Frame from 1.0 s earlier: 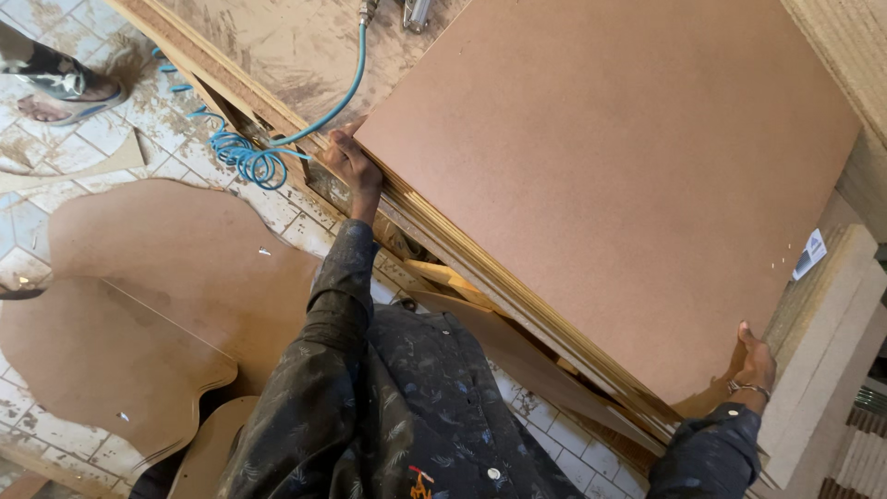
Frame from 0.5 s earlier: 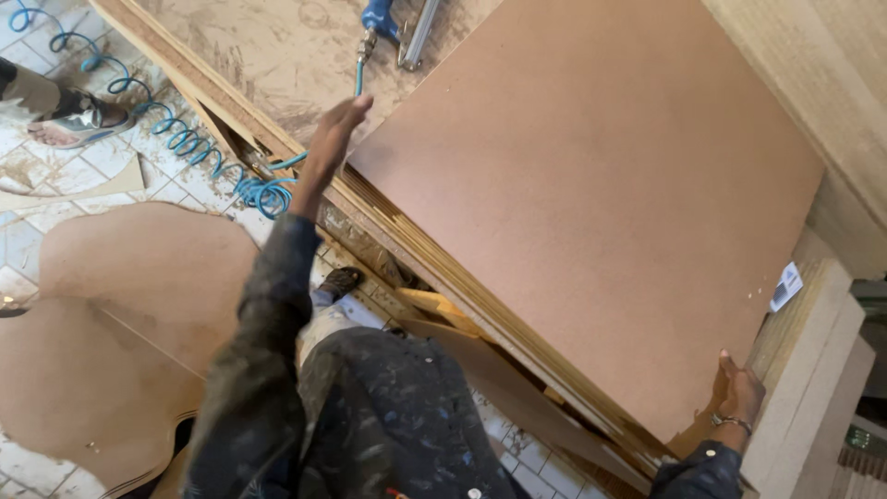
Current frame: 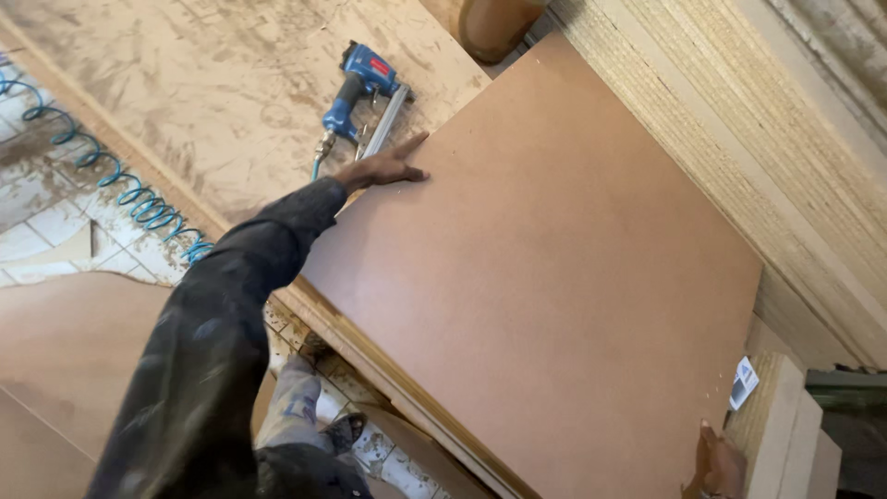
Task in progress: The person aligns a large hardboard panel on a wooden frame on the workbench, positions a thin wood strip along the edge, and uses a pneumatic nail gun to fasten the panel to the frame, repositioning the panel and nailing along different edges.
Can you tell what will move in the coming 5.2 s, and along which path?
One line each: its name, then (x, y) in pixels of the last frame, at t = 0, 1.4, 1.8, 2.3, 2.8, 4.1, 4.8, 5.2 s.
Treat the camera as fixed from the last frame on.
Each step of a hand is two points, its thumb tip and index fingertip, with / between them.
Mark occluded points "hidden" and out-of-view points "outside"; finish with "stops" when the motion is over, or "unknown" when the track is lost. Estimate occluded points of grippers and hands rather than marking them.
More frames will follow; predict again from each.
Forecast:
large brown hardboard panel: (543, 280) (552, 274) (530, 261) (530, 261) (530, 261) (556, 302) (558, 316) (548, 329)
thin pale wood strip: (773, 441) (773, 441) (773, 441) (787, 495) outside outside (477, 486) (470, 482)
left hand: (431, 176)/(425, 130) (431, 178)/(437, 147) (408, 416)/(443, 400) (397, 380)/(448, 377) (434, 393)/(457, 379) (394, 389)/(431, 388) (385, 379)/(406, 374) (302, 358)/(354, 335)
right hand: (696, 411)/(704, 425) (693, 425)/(713, 441) outside outside outside outside (453, 489)/(455, 478) outside

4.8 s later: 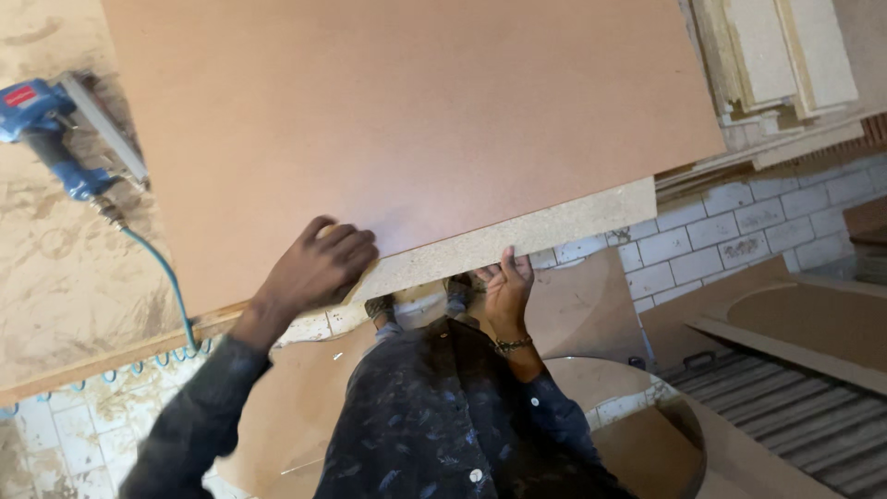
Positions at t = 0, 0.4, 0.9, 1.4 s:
large brown hardboard panel: (399, 62) (401, 87) stops
thin pale wood strip: (502, 243) (475, 256) (469, 249) (475, 245)
left hand: (361, 271)/(370, 250) (299, 328)/(304, 278) (271, 315)/(300, 282) (270, 308)/(314, 280)
right hand: (508, 254)/(505, 245) (652, 231)/(661, 225) (632, 196)/(636, 196) (643, 188)/(643, 191)

